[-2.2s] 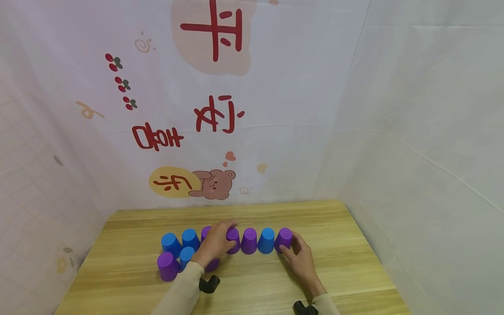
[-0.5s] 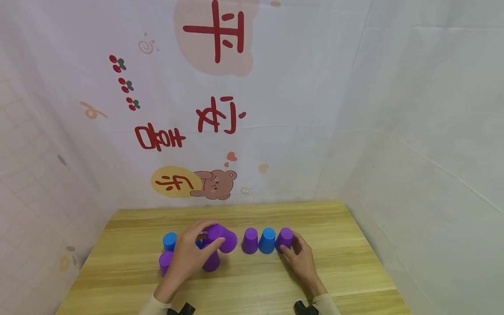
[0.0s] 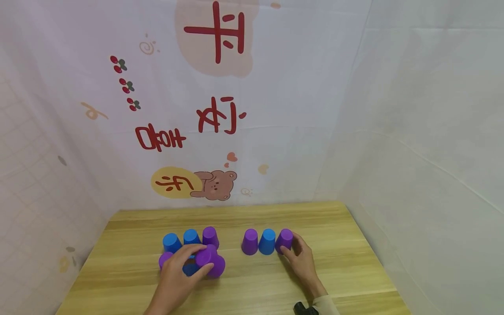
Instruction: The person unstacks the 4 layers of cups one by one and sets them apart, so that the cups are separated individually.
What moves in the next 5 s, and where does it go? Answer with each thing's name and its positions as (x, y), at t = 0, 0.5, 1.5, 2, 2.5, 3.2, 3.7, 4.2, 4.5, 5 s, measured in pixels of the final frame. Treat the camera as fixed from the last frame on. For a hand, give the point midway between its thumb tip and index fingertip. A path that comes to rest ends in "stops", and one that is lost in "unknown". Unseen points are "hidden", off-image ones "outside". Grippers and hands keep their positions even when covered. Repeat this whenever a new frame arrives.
purple plastic cup: (210, 262) (210, 275) stops
left hand: (209, 260) (211, 271) (214, 274) (214, 275) (215, 265) (244, 239) (260, 236) (257, 234) (255, 236) (252, 240)

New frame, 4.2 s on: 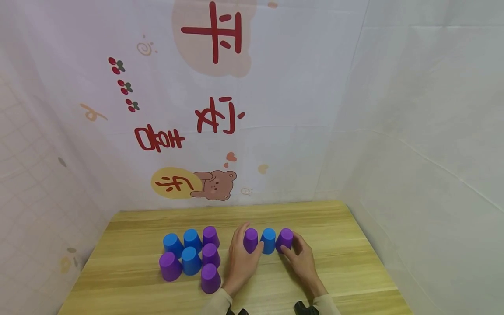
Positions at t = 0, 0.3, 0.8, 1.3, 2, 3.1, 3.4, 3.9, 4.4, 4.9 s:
purple plastic cup: (250, 241) (250, 240) (249, 240) (250, 239) (251, 238) (215, 247) (200, 250) (182, 260) (181, 272) (186, 279)
left hand: (256, 233) (254, 235) (252, 239) (254, 237) (255, 235) (216, 242) (201, 246) (181, 255) (180, 268) (185, 277)

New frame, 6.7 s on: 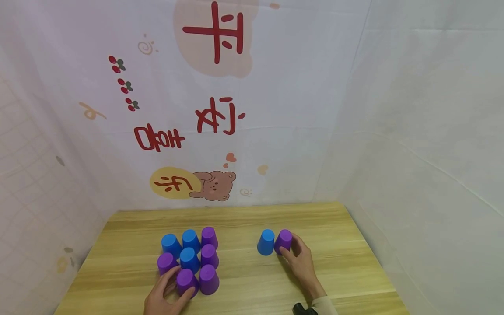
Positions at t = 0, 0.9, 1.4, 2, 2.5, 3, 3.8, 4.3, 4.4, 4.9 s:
left hand: (187, 280) (198, 264) (226, 257) (270, 245) (272, 233) (271, 234) stops

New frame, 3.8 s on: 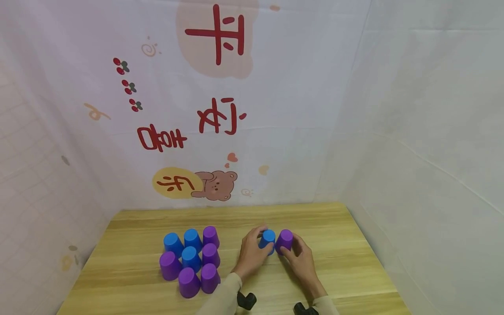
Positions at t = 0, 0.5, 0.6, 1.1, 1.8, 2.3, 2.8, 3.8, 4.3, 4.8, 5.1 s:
blue plastic cup: (267, 241) (264, 242) (264, 240) (264, 239) (258, 237) (243, 236) (222, 238) (172, 249) (163, 261) (159, 270) (160, 276)
left hand: (270, 237) (268, 238) (267, 237) (269, 236) (260, 234) (244, 233) (221, 235) (168, 245) (159, 254) (155, 263) (158, 270)

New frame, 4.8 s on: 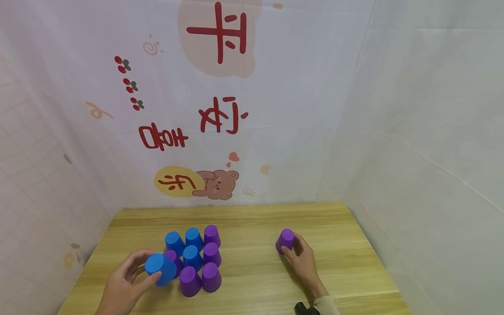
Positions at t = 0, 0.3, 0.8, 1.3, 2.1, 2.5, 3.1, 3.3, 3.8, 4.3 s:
blue plastic cup: (161, 269) (162, 275) (166, 281) (168, 284) stops
purple plastic cup: (285, 241) (285, 241) (285, 241) (285, 241) (285, 241) (285, 238) (260, 234) (250, 234) (233, 233) (228, 236)
left hand: (157, 262) (159, 269) (165, 276) (167, 281) stops
right hand: (285, 242) (285, 242) (285, 241) (285, 242) (285, 242) (284, 240) (260, 235) (250, 235) (232, 233) (226, 237)

